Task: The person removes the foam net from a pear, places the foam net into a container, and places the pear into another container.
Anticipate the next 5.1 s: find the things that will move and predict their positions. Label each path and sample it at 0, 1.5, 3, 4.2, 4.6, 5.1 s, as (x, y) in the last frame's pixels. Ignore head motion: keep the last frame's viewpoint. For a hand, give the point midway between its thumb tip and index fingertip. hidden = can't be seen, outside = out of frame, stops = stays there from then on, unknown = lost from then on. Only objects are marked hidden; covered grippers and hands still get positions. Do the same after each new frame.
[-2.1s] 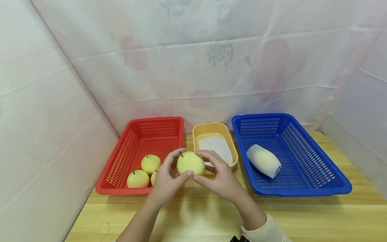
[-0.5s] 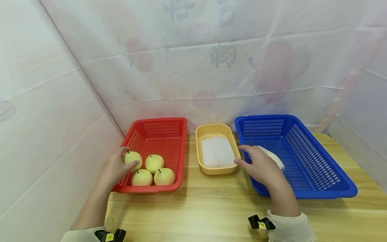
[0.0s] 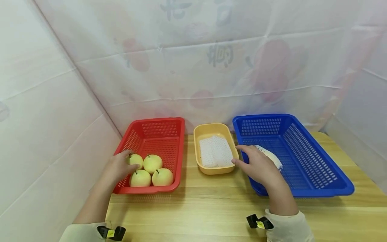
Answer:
yellow pear: (267, 160) (267, 160) (261, 160) (261, 144) (243, 145) (215, 159)
white foam net: (268, 158) (268, 158) (259, 160) (258, 144) (239, 144) (212, 158)
left hand: (137, 161) (137, 159) (253, 194) (261, 188) (231, 156) (217, 156)
right hand: (237, 154) (241, 156) (261, 161) (262, 141) (244, 143) (219, 159)

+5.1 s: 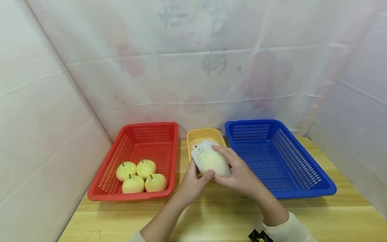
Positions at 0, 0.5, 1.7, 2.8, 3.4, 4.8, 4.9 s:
yellow pear: (212, 162) (205, 170) (207, 187) (207, 191) (207, 193) (206, 196) (206, 196)
white foam net: (210, 161) (203, 169) (207, 189) stops
left hand: (212, 159) (206, 169) (212, 192) (210, 194) (210, 194) (211, 192) (211, 191)
right hand: (214, 163) (206, 171) (203, 186) (204, 189) (206, 186) (210, 190) (210, 189)

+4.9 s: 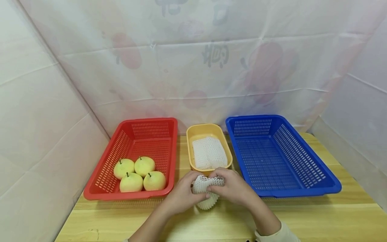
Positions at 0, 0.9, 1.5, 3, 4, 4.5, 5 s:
white foam net: (207, 189) (208, 184) (207, 182) (205, 172) (215, 148) (209, 143) (204, 148)
left hand: (212, 190) (212, 185) (211, 185) (210, 179) (209, 188) stops
right hand: (210, 188) (210, 187) (209, 187) (215, 176) (223, 155) (220, 142) (208, 147)

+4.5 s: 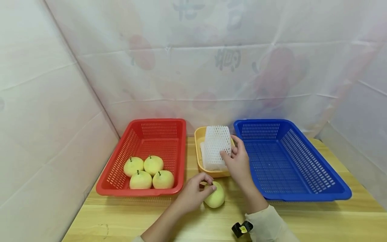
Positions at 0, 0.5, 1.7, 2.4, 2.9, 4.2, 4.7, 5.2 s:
yellow pear: (214, 195) (214, 195) (214, 194) (215, 194) (213, 194) (213, 188) (212, 178) (207, 172)
white foam net: (218, 145) (212, 149) (216, 154) (214, 151) (219, 151) stops
left hand: (217, 189) (218, 189) (218, 188) (219, 186) (221, 188) (220, 183) (215, 172) (206, 166)
right hand: (229, 143) (216, 148) (209, 163) (212, 159) (210, 171) (212, 178) (211, 170) (207, 173)

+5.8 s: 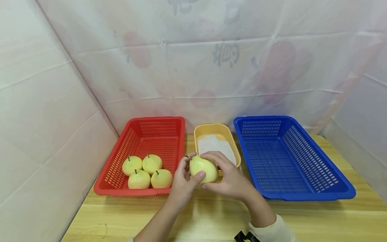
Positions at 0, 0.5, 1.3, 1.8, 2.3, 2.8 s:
yellow pear: (203, 169) (201, 169) (168, 151) (162, 144) (167, 149) (168, 154)
left hand: (203, 164) (205, 165) (172, 148) (168, 140) (174, 149) (175, 153)
right hand: (203, 174) (201, 172) (189, 178) (178, 184) stops

